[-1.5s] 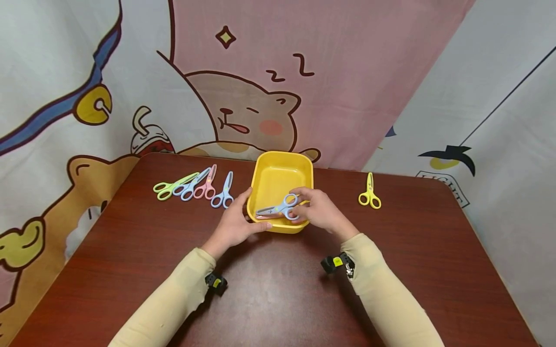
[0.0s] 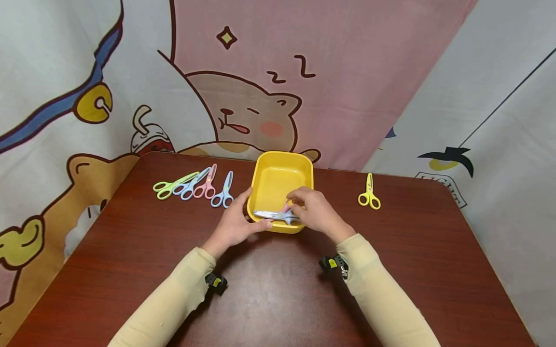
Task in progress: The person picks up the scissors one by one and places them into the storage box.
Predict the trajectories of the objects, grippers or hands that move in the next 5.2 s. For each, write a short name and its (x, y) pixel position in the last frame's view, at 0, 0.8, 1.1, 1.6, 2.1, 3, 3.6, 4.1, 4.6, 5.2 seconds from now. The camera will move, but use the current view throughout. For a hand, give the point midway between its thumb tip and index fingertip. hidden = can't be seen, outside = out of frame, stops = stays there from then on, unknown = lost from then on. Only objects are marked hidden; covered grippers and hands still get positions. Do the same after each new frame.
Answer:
right hand: (295, 203) (313, 193) (318, 192) (329, 192) (349, 190) (366, 191) (375, 193) stops

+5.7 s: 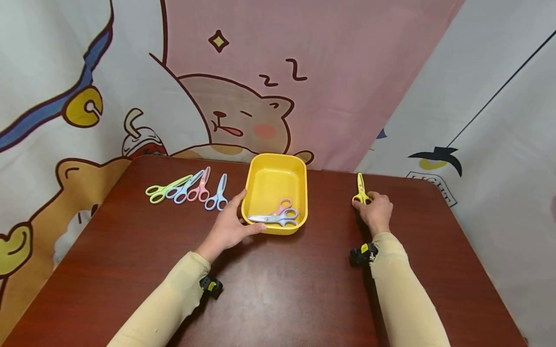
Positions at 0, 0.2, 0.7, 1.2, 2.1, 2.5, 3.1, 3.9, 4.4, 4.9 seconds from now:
yellow scissors: (361, 192) (362, 192) (362, 192) (361, 192) (360, 194) (355, 194) (353, 193) (346, 192) (338, 189) (329, 189)
right hand: (369, 198) (369, 199) (368, 197) (369, 198) (371, 197) (367, 198) (366, 196) (358, 195) (352, 193) (345, 192)

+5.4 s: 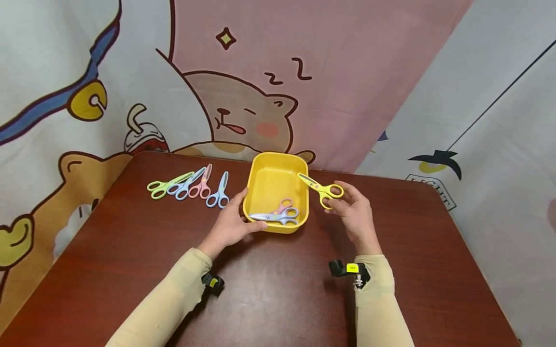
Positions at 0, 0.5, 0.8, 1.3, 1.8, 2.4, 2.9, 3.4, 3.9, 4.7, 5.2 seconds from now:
yellow scissors: (321, 189) (312, 191) (307, 190) (301, 193) (295, 195) (286, 197) (281, 201) (277, 206) (276, 210) stops
right hand: (337, 191) (329, 192) (324, 193) (317, 195) (312, 195) (303, 195) (297, 198) (290, 204) (291, 208) (291, 203) (298, 195)

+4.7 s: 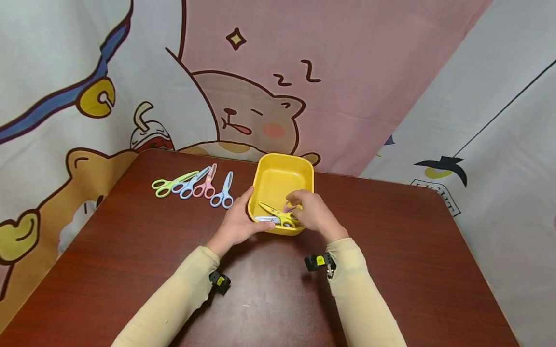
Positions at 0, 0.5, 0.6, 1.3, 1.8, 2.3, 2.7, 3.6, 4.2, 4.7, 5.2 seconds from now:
right hand: (296, 204) (303, 197) (305, 196) (311, 197) (311, 203) (307, 209) (306, 209) (303, 209) (307, 210) stops

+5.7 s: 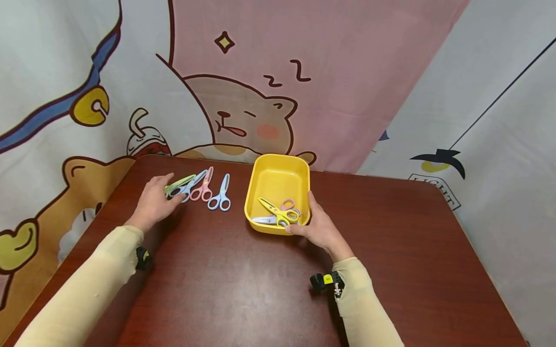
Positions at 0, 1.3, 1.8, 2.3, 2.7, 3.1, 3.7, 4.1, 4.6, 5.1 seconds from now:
left hand: (183, 185) (166, 188) (166, 189) (164, 189) (164, 190) (164, 191) (166, 190) (162, 187) (162, 184) (165, 183)

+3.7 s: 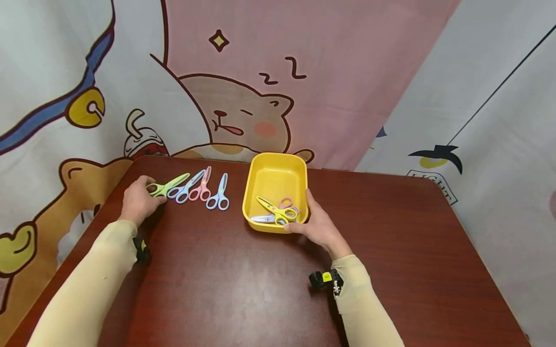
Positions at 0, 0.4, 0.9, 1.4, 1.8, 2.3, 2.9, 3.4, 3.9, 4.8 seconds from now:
light green scissors: (166, 186) (164, 186) (164, 184) (166, 184) (167, 186) (168, 187) (175, 182) (184, 180) (194, 178) (209, 177)
left hand: (164, 191) (160, 188) (160, 185) (162, 183) (164, 189) (168, 188) (173, 184) (182, 181) (191, 179) (205, 178)

